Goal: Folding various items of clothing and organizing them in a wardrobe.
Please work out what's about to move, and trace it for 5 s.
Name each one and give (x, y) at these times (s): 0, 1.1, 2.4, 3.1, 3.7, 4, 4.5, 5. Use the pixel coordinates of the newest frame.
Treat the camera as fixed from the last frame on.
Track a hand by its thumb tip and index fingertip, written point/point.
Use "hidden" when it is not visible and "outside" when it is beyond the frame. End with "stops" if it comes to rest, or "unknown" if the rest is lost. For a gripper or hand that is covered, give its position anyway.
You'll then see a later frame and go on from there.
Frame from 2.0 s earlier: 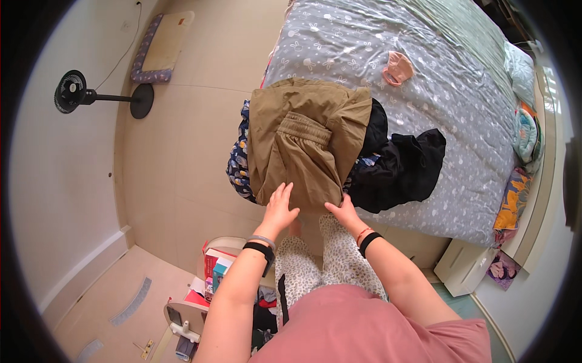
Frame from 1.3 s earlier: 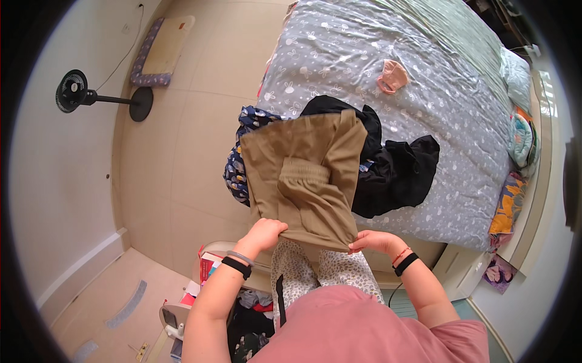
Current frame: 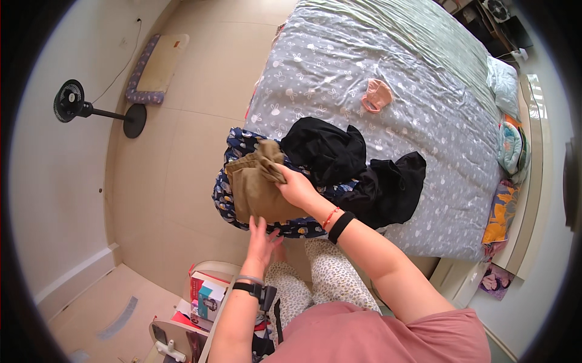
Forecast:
khaki skirt: (257, 186) (278, 67) stops
navy patterned skirt: (229, 186) (229, 186) (229, 186) (281, 187) (232, 198) (208, 232) (144, 218) (108, 214)
black top with ties: (326, 151) (324, 146) (306, 58) (328, 87) stops
left hand: (264, 219)/(262, 216) (270, 235)/(271, 232) (247, 229)/(246, 215) (276, 242)/(278, 234) (258, 233)/(241, 212) (174, 257)/(170, 244) (101, 292)/(94, 283) (65, 323)/(52, 305)
right hand: (279, 181)/(276, 163) (338, 178)/(342, 171) (343, 71)/(338, 63) (344, 188)/(343, 185) (244, 218)/(254, 212) (206, 246)/(210, 225) (81, 175)/(79, 172) (27, 160)/(29, 153)

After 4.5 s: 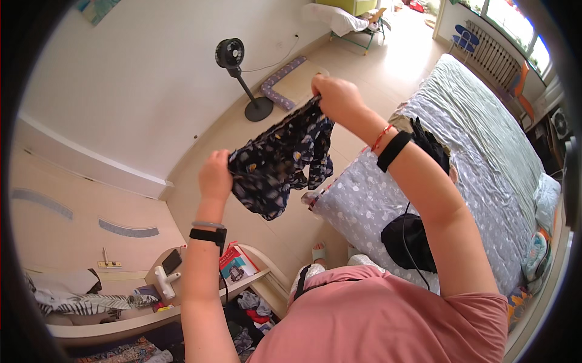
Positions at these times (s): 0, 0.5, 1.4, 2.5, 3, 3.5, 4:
navy patterned skirt: (280, 159) (249, 139) (249, 155) (248, 146) (251, 131) (244, 141) (250, 150)
left hand: (222, 164)/(226, 154) (161, 145)/(166, 126) (175, 106)/(179, 108) (153, 155)/(154, 148) (153, 134)/(160, 127) (147, 146)/(155, 136) (156, 150)/(146, 147)
right hand: (325, 95)/(322, 93) (300, 55)/(293, 53) (288, 110)/(283, 104) (287, 72)/(278, 74) (284, 45)/(279, 33) (278, 43)/(270, 39) (287, 80)/(283, 59)

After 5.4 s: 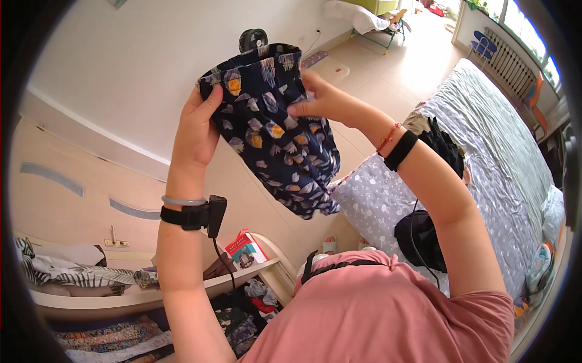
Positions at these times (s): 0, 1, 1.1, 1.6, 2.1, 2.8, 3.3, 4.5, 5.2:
navy patterned skirt: (273, 127) (300, 133) (316, 139) (419, 158) (403, 215) (399, 216) (379, 197) (406, 188) (402, 188)
left hand: (219, 83)/(227, 72) (213, 59)/(216, 55) (240, 67)/(237, 65) (331, 129)/(333, 114) (318, 217)/(328, 211) (303, 232)/(315, 230) (301, 233)/(310, 231) (378, 191)/(377, 186) (362, 213)/(362, 213)
right hand: (289, 96)/(289, 74) (392, 149)/(393, 146) (402, 165)/(405, 157) (510, 217)/(512, 208) (439, 281)/(441, 275) (440, 266)/(437, 264) (444, 175)/(440, 171) (398, 224)/(385, 228) (394, 221)/(404, 212)

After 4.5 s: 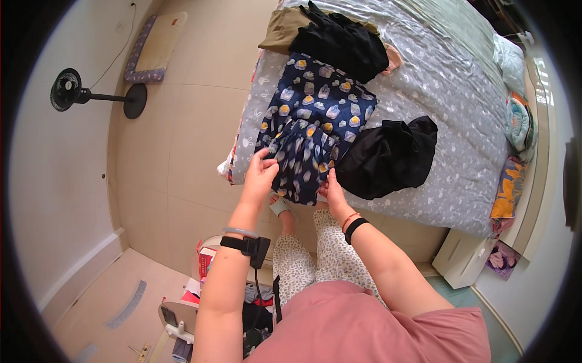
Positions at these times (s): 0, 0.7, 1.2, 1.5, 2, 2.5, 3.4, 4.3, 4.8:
navy patterned skirt: (314, 123) (308, 130) (309, 126) (312, 118) (290, 51) (306, 57) (263, 63) (326, 33) (326, 33)
black top with ties: (341, 44) (341, 44) (341, 44) (341, 44) (341, 44) (341, 44) (364, 47) (336, 166) (316, 171)
left hand: (275, 162)/(271, 151) (276, 190)/(278, 186) (293, 156)/(301, 155) (286, 191)/(289, 189) (281, 191)/(284, 188) (279, 163)/(285, 161) (254, 87)/(260, 78) (327, 152)/(332, 142) (272, 177)/(274, 167)
right hand: (332, 168)/(318, 176) (322, 177)/(329, 157) (331, 152)/(331, 161) (343, 133)/(352, 139) (330, 55)/(321, 56) (335, 52)/(321, 55) (409, 92)/(403, 87) (359, 200)/(352, 196) (367, 150)/(353, 144)

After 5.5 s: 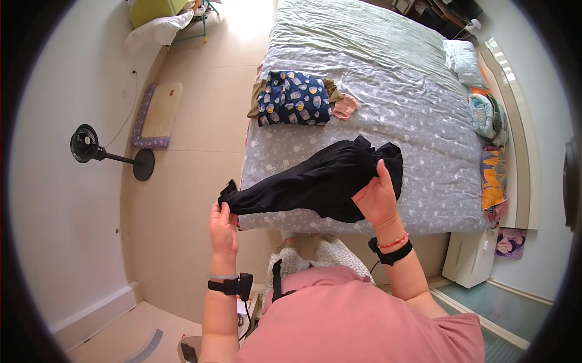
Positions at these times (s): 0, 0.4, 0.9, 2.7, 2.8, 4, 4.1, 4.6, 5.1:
black top with ties: (314, 183) (301, 198) (316, 223) (302, 191) (304, 191) (274, 153) (278, 141) (307, 87) (316, 95)
left hand: (224, 202)/(227, 199) (247, 206)/(246, 206) (243, 202)/(251, 197) (302, 177)/(299, 158) (303, 181)/(298, 155) (227, 90)/(228, 75) (188, 82)/(192, 69) (142, 52)/(148, 53) (155, 47)/(158, 48)
right hand: (379, 160)/(357, 153) (356, 186)/(334, 178) (395, 186)/(375, 199) (337, 180)/(342, 177) (336, 177)/(341, 176) (349, 154)/(347, 144) (386, 126)/(383, 117) (472, 47)/(467, 37) (480, 52)/(473, 45)

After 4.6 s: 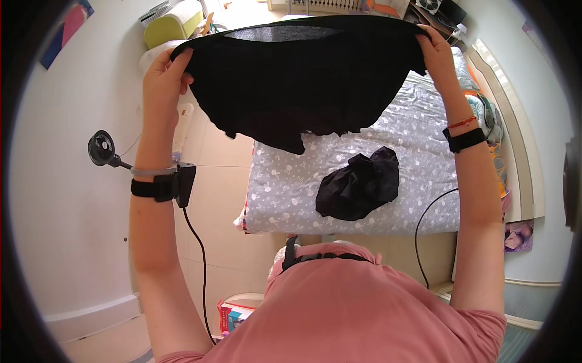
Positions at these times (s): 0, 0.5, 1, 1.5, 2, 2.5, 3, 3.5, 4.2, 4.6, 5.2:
black top with ties: (296, 82) (303, 89) (306, 102) (315, 104) (321, 135) (299, 154) (297, 147) (304, 131) (285, 118) (288, 168) (290, 196)
left hand: (190, 50)/(191, 52) (197, 48)/(196, 51) (194, 55)/(196, 54) (212, 60)/(219, 63) (282, 80)/(296, 86) (333, 123)/(321, 105) (295, 105)/(306, 100) (270, 125)/(272, 117) (234, 93)/(235, 91) (258, 202)/(261, 195) (275, 224)/(274, 220)
right hand: (417, 33)/(414, 27) (425, 36)/(421, 33) (426, 40)/(416, 42) (423, 54)/(412, 57) (364, 85)/(352, 92) (322, 105)/(311, 106) (307, 134)/(306, 112) (324, 100)/(311, 95) (333, 77)/(326, 72) (337, 185)/(328, 180) (322, 216)/(322, 216)

